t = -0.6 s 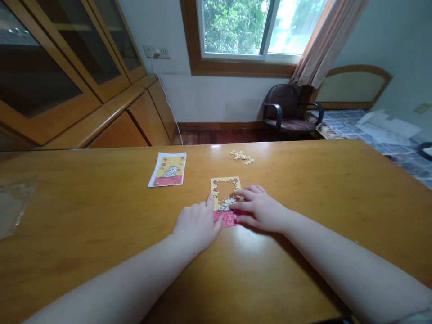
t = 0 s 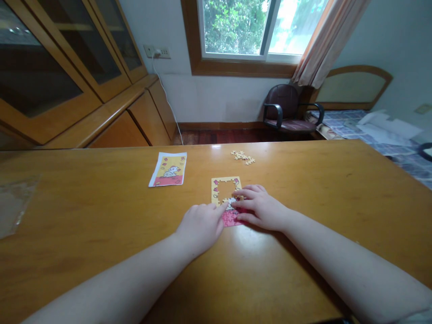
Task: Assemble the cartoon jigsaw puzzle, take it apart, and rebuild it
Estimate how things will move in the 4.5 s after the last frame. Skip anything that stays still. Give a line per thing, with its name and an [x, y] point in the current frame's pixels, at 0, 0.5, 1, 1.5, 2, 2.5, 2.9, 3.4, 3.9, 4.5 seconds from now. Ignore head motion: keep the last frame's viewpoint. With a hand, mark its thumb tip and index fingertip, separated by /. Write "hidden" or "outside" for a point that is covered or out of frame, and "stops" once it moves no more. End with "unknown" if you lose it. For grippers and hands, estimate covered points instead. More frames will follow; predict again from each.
white jigsaw piece with black lines: [246, 197] [246, 197] [246, 197] [246, 197] [246, 197] [246, 197] [249, 198] [250, 198] [246, 199] [237, 200]
left hand: [220, 218]/[227, 206] [217, 215]/[223, 205] [217, 212]/[221, 202] [217, 213]/[221, 200] [225, 217]/[217, 190] [225, 215]/[218, 189] [225, 213]/[220, 188] [224, 212]/[218, 188] [223, 213]/[220, 190] [225, 216]/[228, 211]
right hand: [238, 219]/[232, 208] [237, 219]/[231, 208] [237, 220]/[231, 208] [237, 219]/[232, 206] [239, 220]/[236, 188] [246, 198]/[244, 193] [247, 201]/[253, 200] [250, 202]/[252, 201] [250, 203]/[248, 201] [248, 206]/[239, 204]

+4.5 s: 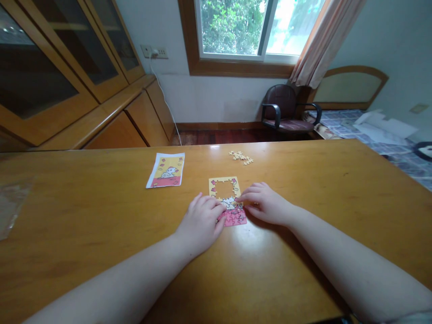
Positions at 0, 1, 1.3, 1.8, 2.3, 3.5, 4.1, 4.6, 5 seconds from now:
white jigsaw piece with black lines: [236, 201] [234, 203] [230, 201] [226, 197] stops
white jigsaw piece with black lines: hidden hidden hidden hidden hidden hidden [258, 199] [256, 202] [247, 201]
right hand: [247, 206]/[237, 204] [240, 213]/[236, 211] [238, 217]/[231, 207] [235, 221]/[227, 202] [234, 220]/[226, 201] [234, 220]/[226, 197] [259, 193]/[257, 193] [259, 204]/[259, 203] [252, 202]/[247, 203]

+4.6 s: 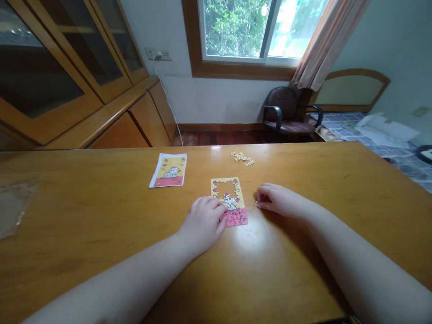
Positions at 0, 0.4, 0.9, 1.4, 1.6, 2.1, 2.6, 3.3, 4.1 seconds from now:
white jigsaw piece with black lines: [257, 202] [248, 202] [239, 195] [237, 203] [237, 202] [237, 205] [234, 200] [232, 197] [232, 196]
right hand: [260, 205]/[260, 204] [253, 203]/[248, 203] [245, 201]/[236, 195] [239, 206]/[239, 206] [240, 206]/[238, 206] [240, 212]/[239, 211] [237, 213]/[234, 202] [236, 215]/[232, 198] [245, 178]/[251, 164]

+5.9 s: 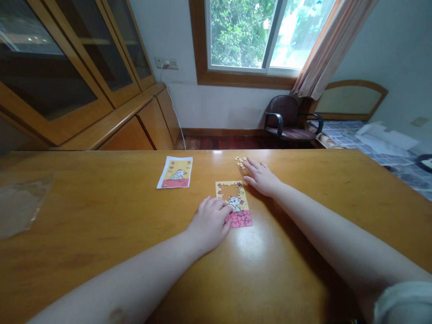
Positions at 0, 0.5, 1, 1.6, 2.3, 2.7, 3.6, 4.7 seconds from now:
bunch of yellow jigsaw pieces: [244, 164] [246, 175] [259, 193] [259, 193] [256, 188] stops
right hand: [243, 177]/[242, 163] [238, 182]/[237, 171] [268, 188]/[266, 176] [252, 171]/[244, 168] [264, 204]/[255, 198] [270, 209]/[262, 206] [266, 193]/[262, 187] [259, 211]/[248, 199]

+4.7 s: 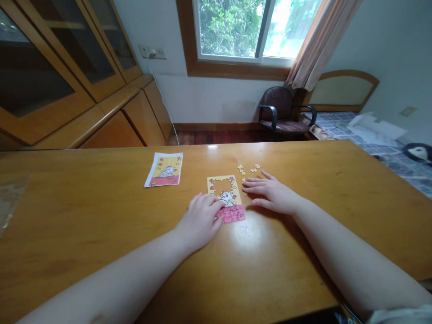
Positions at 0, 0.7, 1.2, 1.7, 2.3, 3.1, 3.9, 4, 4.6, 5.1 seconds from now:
yellow jigsaw piece: hidden [251, 188] [251, 188] [251, 188] [249, 186] [244, 185] [245, 186] [245, 187] [225, 188] [222, 190]
left hand: [222, 215]/[226, 208] [221, 216]/[226, 208] [221, 215]/[226, 209] [221, 214]/[225, 210] [223, 215]/[227, 212] [210, 181]/[215, 181] [216, 183]/[219, 183] [216, 183]/[219, 183] [219, 186]/[220, 187] [218, 186]/[219, 188]
right hand: [251, 205]/[241, 193] [262, 185]/[256, 182] [263, 185]/[258, 186] [263, 187]/[259, 188] [250, 190]/[248, 189] [246, 188]/[244, 187] [247, 189]/[247, 189] [249, 190]/[248, 191] [229, 188]/[227, 189] [225, 189]/[222, 191]

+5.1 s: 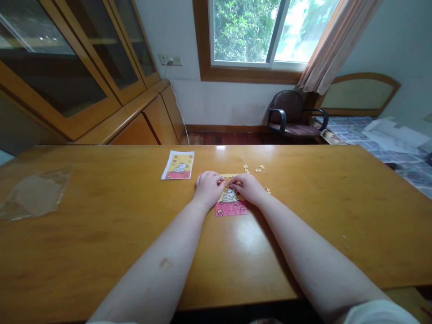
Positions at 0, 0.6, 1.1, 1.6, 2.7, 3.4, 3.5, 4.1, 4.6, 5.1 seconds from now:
yellow jigsaw piece: hidden hidden hidden [250, 193] [245, 189] [233, 188] [232, 190] [226, 189] stops
left hand: [224, 182]/[225, 184] [218, 183]/[226, 185] [219, 184]/[226, 187] [213, 180]/[221, 179] [213, 179]/[220, 179] [216, 180]/[215, 174] [216, 180]/[215, 174] [216, 180]/[215, 175] [215, 182]/[220, 176] [217, 186]/[220, 174]
right hand: [231, 186]/[228, 187] [237, 185]/[231, 187] [236, 187]/[229, 189] [253, 195]/[254, 193] [248, 193]/[246, 192] [233, 189]/[234, 192] [232, 191]/[233, 193] [231, 191]/[228, 192] [230, 192]/[226, 191] [228, 193]/[226, 193]

